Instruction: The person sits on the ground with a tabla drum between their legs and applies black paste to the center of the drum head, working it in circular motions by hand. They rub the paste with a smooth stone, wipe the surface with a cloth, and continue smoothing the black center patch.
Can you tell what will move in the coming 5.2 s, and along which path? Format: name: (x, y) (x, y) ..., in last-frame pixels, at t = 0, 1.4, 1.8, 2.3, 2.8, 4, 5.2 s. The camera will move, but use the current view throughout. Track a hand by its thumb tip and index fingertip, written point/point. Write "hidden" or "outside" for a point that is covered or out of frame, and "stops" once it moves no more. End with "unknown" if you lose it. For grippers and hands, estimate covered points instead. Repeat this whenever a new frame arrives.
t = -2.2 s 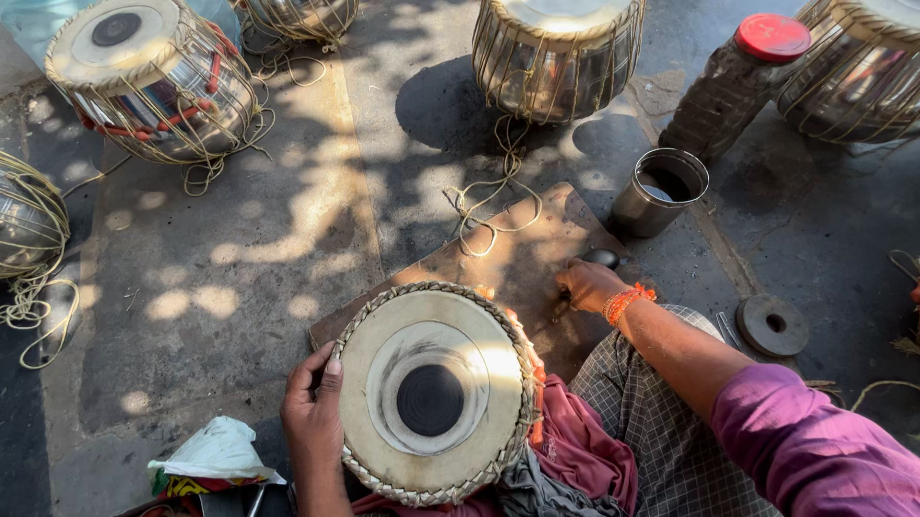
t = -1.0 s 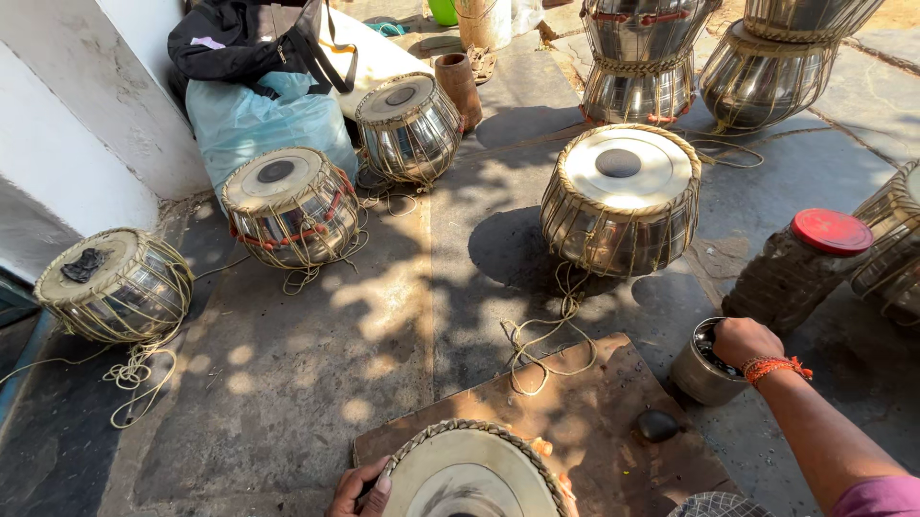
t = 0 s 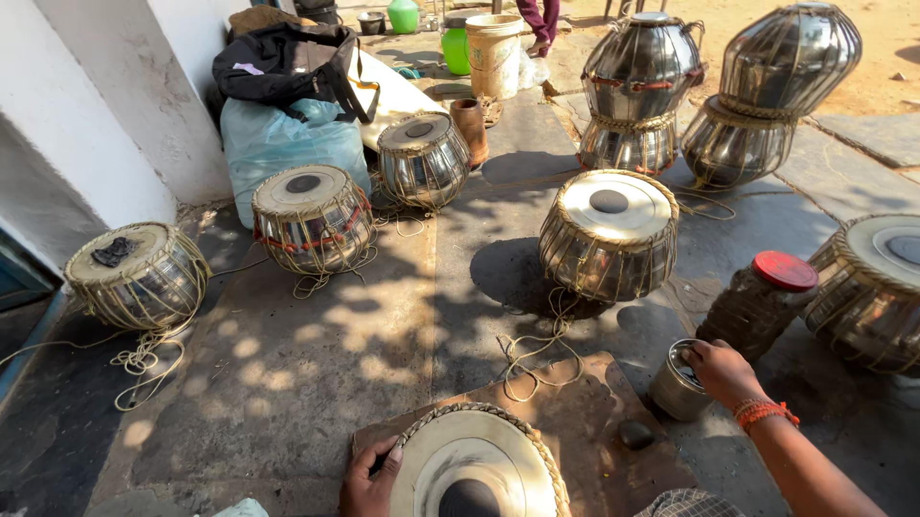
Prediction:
tabla drum with braided rim and smudged black center: (471, 471) (476, 508) (492, 507) (508, 510) (507, 507) (509, 514) (500, 513)
small flat dark scraper: hidden (589, 399) (562, 417) (511, 475) (527, 487) (510, 475) (504, 462)
left hand: (409, 426)/(410, 418) outside/(575, 486) (431, 410)/(412, 382) (438, 429)/(439, 422) (437, 427)/(437, 428) (453, 437)/(441, 411) (446, 438)/(434, 405)
right hand: (669, 353)/(663, 338) (580, 403)/(569, 393) (551, 427)/(544, 412) (512, 476)/(501, 461) (527, 492)/(519, 475) (509, 474)/(498, 463) (503, 460)/(496, 447)

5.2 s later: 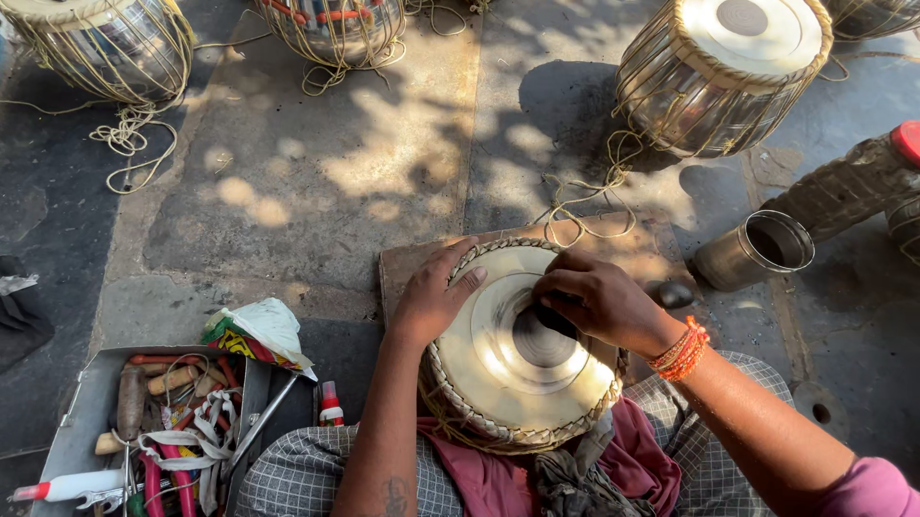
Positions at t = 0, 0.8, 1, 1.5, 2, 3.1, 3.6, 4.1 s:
small flat dark scraper: (549, 304) (581, 312) (576, 295) (589, 349) (567, 283) (572, 284) (538, 296) (565, 347)
left hand: (483, 272)/(470, 238) (457, 272)/(418, 258) (478, 265)/(463, 231) (465, 258)/(457, 255) (470, 265)/(455, 231) (463, 260)/(443, 236) (483, 269)/(476, 249) (469, 267)/(460, 243)
right hand: (549, 303)/(542, 289) (568, 314)/(568, 299) (566, 298)/(565, 286) (577, 354)/(575, 341) (557, 289)/(557, 276) (564, 288)/(563, 277) (534, 295)/(528, 282) (554, 347)/(556, 334)

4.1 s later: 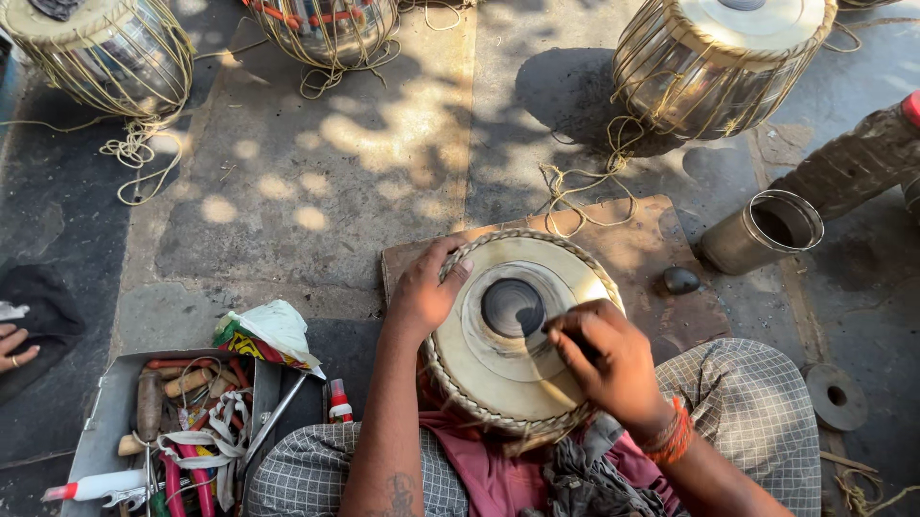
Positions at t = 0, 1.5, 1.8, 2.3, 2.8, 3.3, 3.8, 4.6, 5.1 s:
small flat dark scraper: (566, 337) (538, 297) (561, 320) (574, 309) (542, 307) (569, 335) (576, 306) (568, 321) (588, 313)
left hand: (470, 261)/(460, 238) (488, 267)/(473, 240) (488, 262)/(477, 242) (480, 261)/(456, 241) (490, 265)/(475, 240) (471, 249)/(470, 240) (491, 258)/(479, 227) (487, 261)/(474, 244) (482, 262)/(457, 248)
right hand: (555, 337)/(557, 325) (534, 301)/(529, 288) (554, 321)/(553, 309) (563, 310)/(564, 300) (540, 310)/(533, 296) (557, 338)/(556, 324) (564, 311)/(565, 300) (561, 326)/(558, 314) (575, 313)/(575, 303)

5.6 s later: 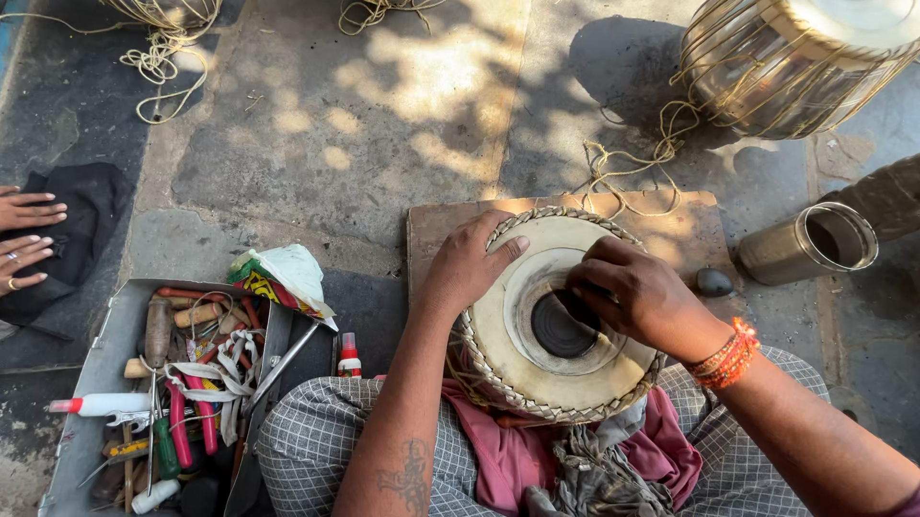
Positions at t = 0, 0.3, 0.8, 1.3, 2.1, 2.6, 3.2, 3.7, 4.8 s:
tabla drum with braided rim and smudged black center: (558, 319) (554, 320) (546, 313) (544, 316) (519, 322) (515, 297) (523, 326) (534, 332) (535, 331)
small flat dark scraper: (579, 294) (589, 303) (608, 329) (593, 283) (592, 328) (583, 288) (602, 301) (565, 300) (581, 303)
left hand: (524, 242)/(504, 219) (519, 241)/(500, 222) (505, 226)/(485, 212) (514, 243)/(503, 204) (491, 241)/(475, 217) (479, 238)/(446, 218) (506, 243)/(493, 217) (511, 249)/(495, 219) (515, 248)/(494, 223)
right hand: (581, 299)/(575, 282) (587, 309)/(582, 292) (600, 329)/(603, 319) (586, 286)/(584, 271) (582, 338)/(584, 323) (572, 290)/(575, 279) (590, 301)/(592, 288) (564, 303)/(556, 287) (579, 310)/(576, 294)

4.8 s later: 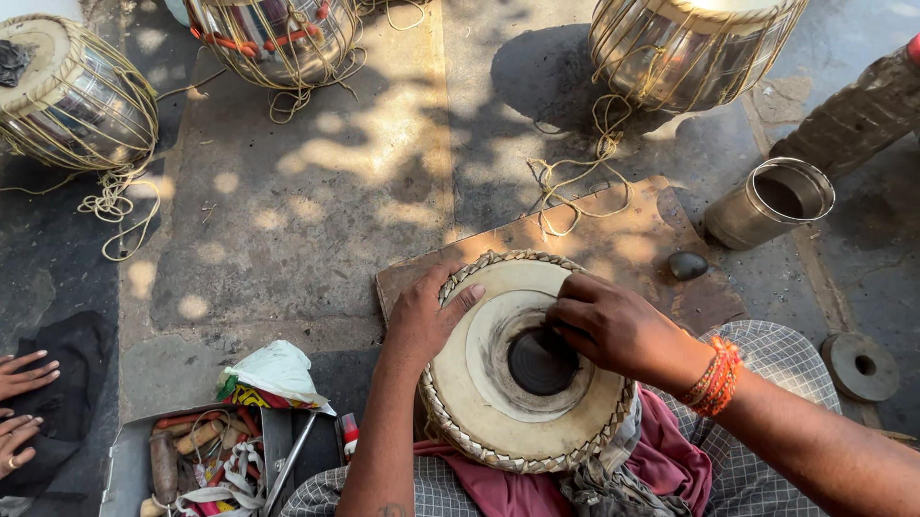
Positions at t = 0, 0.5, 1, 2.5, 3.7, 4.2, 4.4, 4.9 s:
tabla drum with braided rim and smudged black center: (526, 363) (522, 354) (524, 358) (531, 359) (529, 337) (503, 300) (515, 319) (513, 301)
small flat dark scraper: (558, 327) (585, 319) (550, 304) (565, 307) (573, 309) (560, 299) stops
left hand: (482, 289)/(459, 266) (458, 284)/(430, 286) (479, 282)/(465, 253) (481, 292)/(462, 261) (481, 281)/(469, 256) (445, 283)/(420, 288) (465, 269)/(448, 237) (471, 266)/(461, 251)
right hand: (558, 336)/(551, 320) (569, 324)/(569, 311) (543, 306)/(538, 295) (560, 314)/(554, 299) (572, 322)/(569, 308) (553, 299)/(549, 289) (558, 311)/(552, 297) (562, 302)/(556, 290)

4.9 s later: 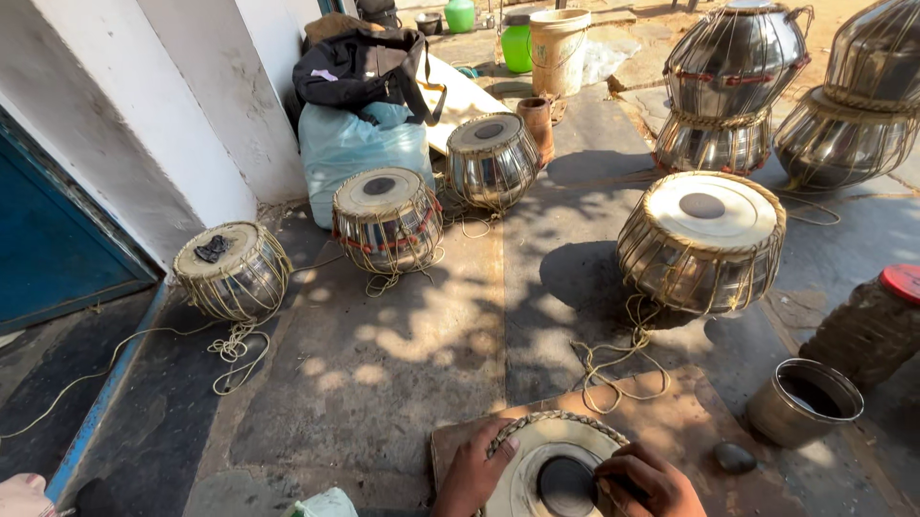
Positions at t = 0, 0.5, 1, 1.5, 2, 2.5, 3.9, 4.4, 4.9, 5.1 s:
tabla drum with braided rim and smudged black center: (558, 474) (558, 485) (559, 483) (561, 488) (561, 489) (580, 513) outside outside outside (580, 510)
small flat dark scraper: (611, 485) (612, 483) (606, 471) (610, 474) (608, 472) (613, 469) (607, 452) (583, 463) (615, 480) outside
left hand: (519, 433)/(510, 419) (513, 438)/(505, 422) (515, 435)/(491, 433) (522, 430)/(504, 418) (520, 431)/(504, 419) (601, 315)/(502, 208) (531, 439)/(528, 422) (530, 441)/(525, 426) (528, 430)/(524, 419) (526, 426)/(522, 419)
right hand: (608, 484)/(601, 469) (609, 489)/(604, 475) (605, 471)/(595, 454) (607, 481)/(598, 461) (608, 479)/(601, 462) (603, 474)/(600, 455) (600, 461)/(591, 445) (579, 472)/(572, 458) (612, 492)/(607, 477) outside

